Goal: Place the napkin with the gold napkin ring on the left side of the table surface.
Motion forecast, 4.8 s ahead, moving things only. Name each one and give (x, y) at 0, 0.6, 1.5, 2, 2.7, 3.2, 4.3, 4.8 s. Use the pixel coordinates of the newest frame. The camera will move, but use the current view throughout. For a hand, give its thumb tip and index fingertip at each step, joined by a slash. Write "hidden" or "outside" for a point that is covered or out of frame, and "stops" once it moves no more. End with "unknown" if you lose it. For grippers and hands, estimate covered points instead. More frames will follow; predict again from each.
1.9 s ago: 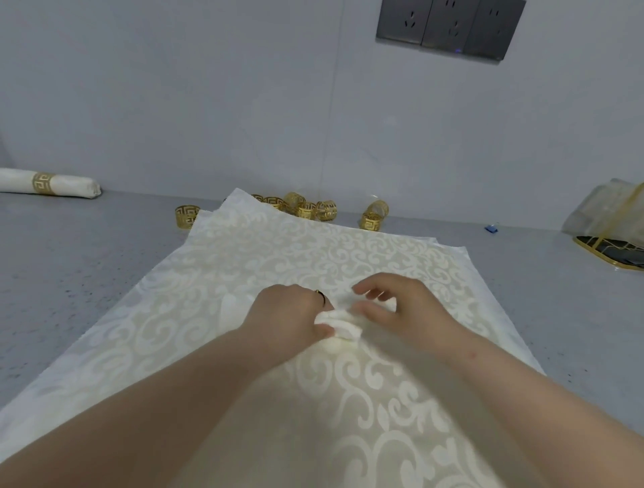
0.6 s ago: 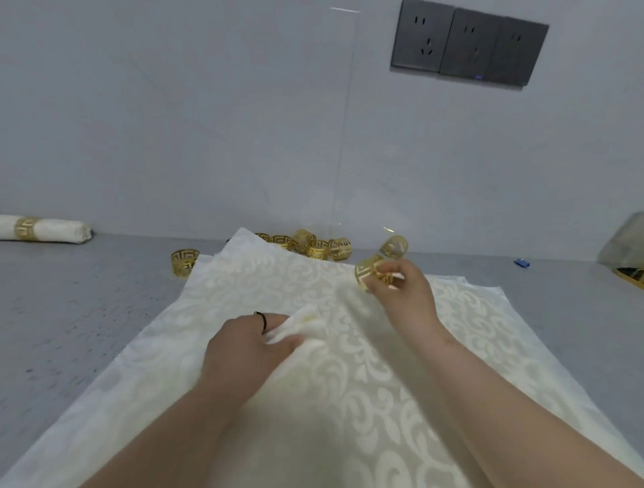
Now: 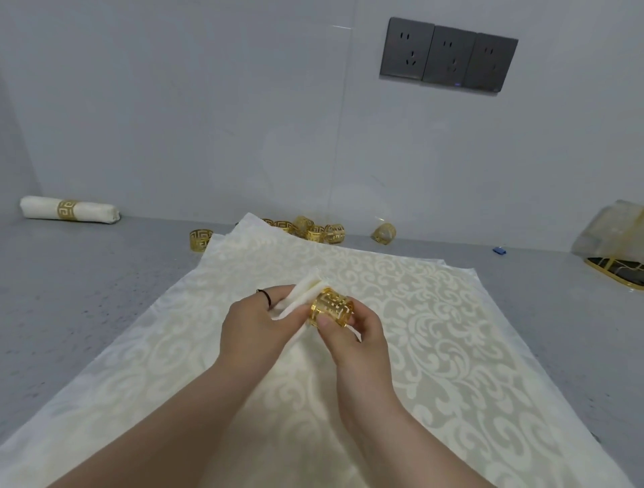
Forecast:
cream patterned cloth napkin: (274, 318) (287, 335) (301, 343) (306, 346) (306, 363) (298, 366) (36, 262) (28, 222)
gold napkin ring: (331, 308) (322, 324) (320, 340) (292, 348) (319, 362) (315, 365) (32, 262) (29, 222)
left hand: (321, 303)/(312, 286) (316, 336)/(318, 313) (333, 346)/(329, 310) (304, 362)/(296, 332) (296, 377)/(303, 329) (299, 376)/(302, 326) outside (7, 249)/(14, 237)
right hand: (315, 316)/(336, 293) (313, 336)/(320, 298) (342, 315)/(337, 326) (353, 319)/(349, 329) (331, 363)/(321, 335) (298, 380)/(291, 338) (44, 268)/(65, 251) (44, 224)/(60, 214)

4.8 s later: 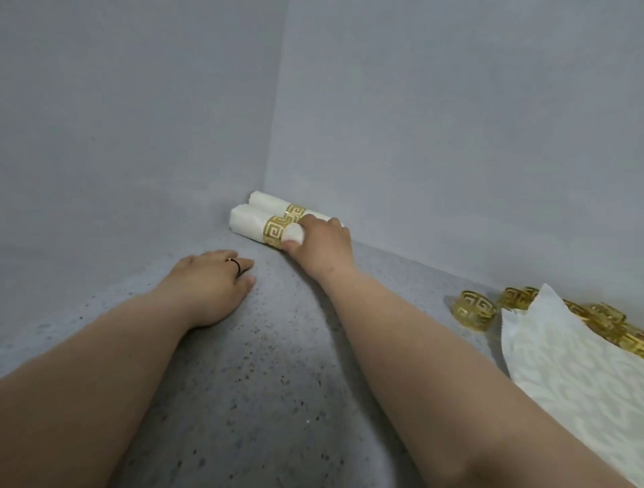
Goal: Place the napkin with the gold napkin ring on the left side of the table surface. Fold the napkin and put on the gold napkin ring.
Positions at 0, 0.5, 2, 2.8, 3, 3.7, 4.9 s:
cream patterned cloth napkin: (604, 402) (604, 402) outside outside outside outside hidden
left hand: (257, 265)/(255, 245) (253, 269)/(253, 250) outside unknown
right hand: (286, 236)/(297, 224) (302, 237)/(302, 218) (608, 483)/outside unknown

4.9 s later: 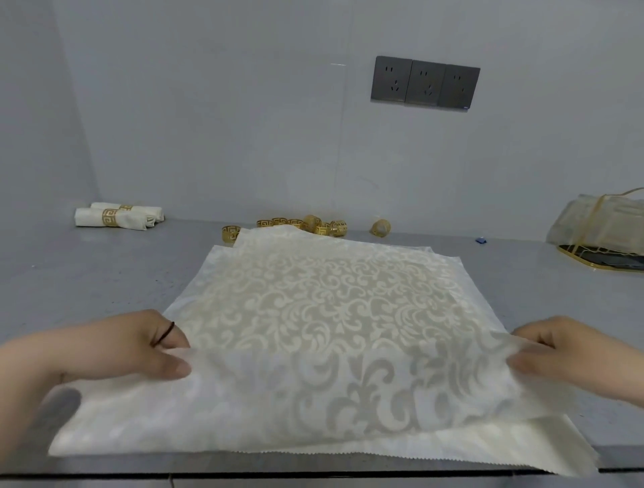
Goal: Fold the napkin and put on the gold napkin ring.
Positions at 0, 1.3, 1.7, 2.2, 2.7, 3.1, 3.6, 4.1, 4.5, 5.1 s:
cream patterned cloth napkin: (332, 327) (326, 313) (326, 311) (326, 311) (326, 311) (326, 311) (326, 311) (328, 312) (324, 312) (309, 324)
left hand: (191, 385)/(173, 382) (290, 356)/(303, 313) (278, 355)/(291, 309) (216, 333)/(208, 300) (219, 332)/(206, 300) (186, 334)/(205, 299) (285, 317)/(287, 289) (282, 320)/(295, 294) (280, 323)/(292, 300) (264, 321)/(258, 265)
right hand: (505, 363)/(519, 381) (414, 300)/(412, 289) (339, 365)/(319, 319) (392, 325)/(393, 317) (294, 293)/(294, 289) (280, 296)/(283, 299) (281, 292)/(281, 298) (325, 259)/(327, 248) (325, 254)/(321, 251) (327, 284)/(326, 286)

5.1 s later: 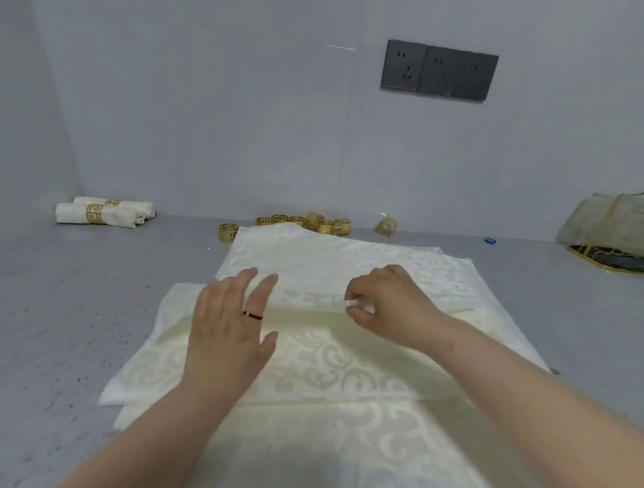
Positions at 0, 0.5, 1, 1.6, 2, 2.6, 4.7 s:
cream patterned cloth napkin: (322, 342) (327, 349) (326, 355) (326, 353) (327, 354) (327, 354) (286, 372)
left hand: (271, 340)/(265, 277) (156, 372)/(183, 351) (149, 385)/(174, 385) (321, 327)/(310, 304) (315, 327)/(310, 300) (268, 327)/(260, 298) (149, 231)/(152, 239)
right hand: (344, 298)/(341, 300) (398, 396)/(399, 390) (471, 410)/(454, 395) (477, 388)/(457, 393) (349, 321)/(343, 312) (384, 334)/(400, 310) (235, 382)/(231, 341)

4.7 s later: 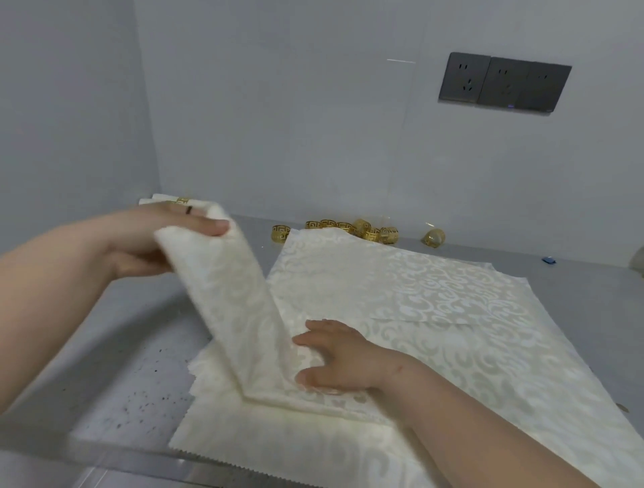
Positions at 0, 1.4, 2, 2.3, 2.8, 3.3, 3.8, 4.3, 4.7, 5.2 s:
cream patterned cloth napkin: (342, 362) (417, 374) (414, 374) (411, 376) (411, 376) (411, 369) (376, 350) (376, 358) (376, 360) (379, 362)
left hand: (235, 226)/(232, 234) (366, 338)/(362, 308) (378, 369)/(369, 327) (379, 373)/(371, 326) (370, 380)/(375, 322) (409, 428)/(394, 429) (306, 318)/(316, 319) (359, 472)/(380, 417) (365, 422)/(363, 410) (354, 383)/(349, 417)
right hand: (292, 368)/(287, 331) (469, 365)/(486, 364) (401, 350)/(402, 305) (437, 377)/(440, 342) (373, 341)/(369, 313) (428, 320)/(426, 314) (419, 360)/(455, 386) (436, 420)/(399, 386) (439, 424)/(417, 428) (418, 462)/(414, 430)

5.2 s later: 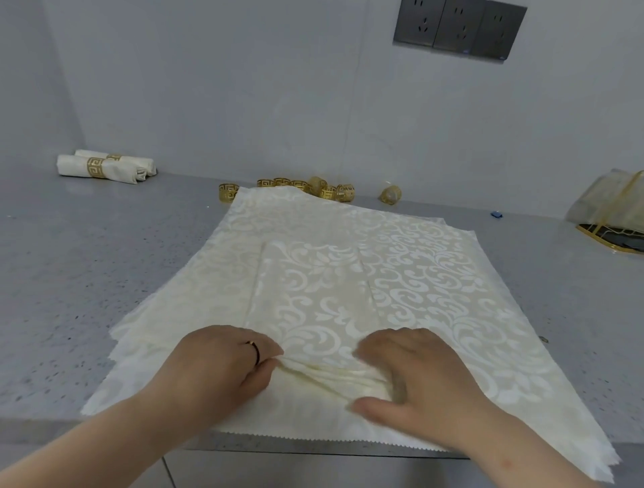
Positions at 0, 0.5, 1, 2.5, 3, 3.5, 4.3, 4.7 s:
cream patterned cloth napkin: (312, 312) (311, 301) (312, 300) (310, 288) (308, 279) (310, 274) (312, 261) (309, 264)
left hand: (282, 334)/(283, 368) (285, 323)/(287, 350) (266, 402)/(273, 328) (267, 309)/(265, 296) (265, 258)/(255, 255) (266, 279)/(279, 260) (279, 258)/(272, 265) (264, 275)/(264, 272)
right hand: (345, 402)/(347, 374) (349, 354)/(340, 349) (372, 326)/(394, 351) (355, 321)/(348, 314) (355, 270)/(367, 277) (352, 298)/(347, 282) (345, 266)/(347, 260) (348, 274)/(343, 256)

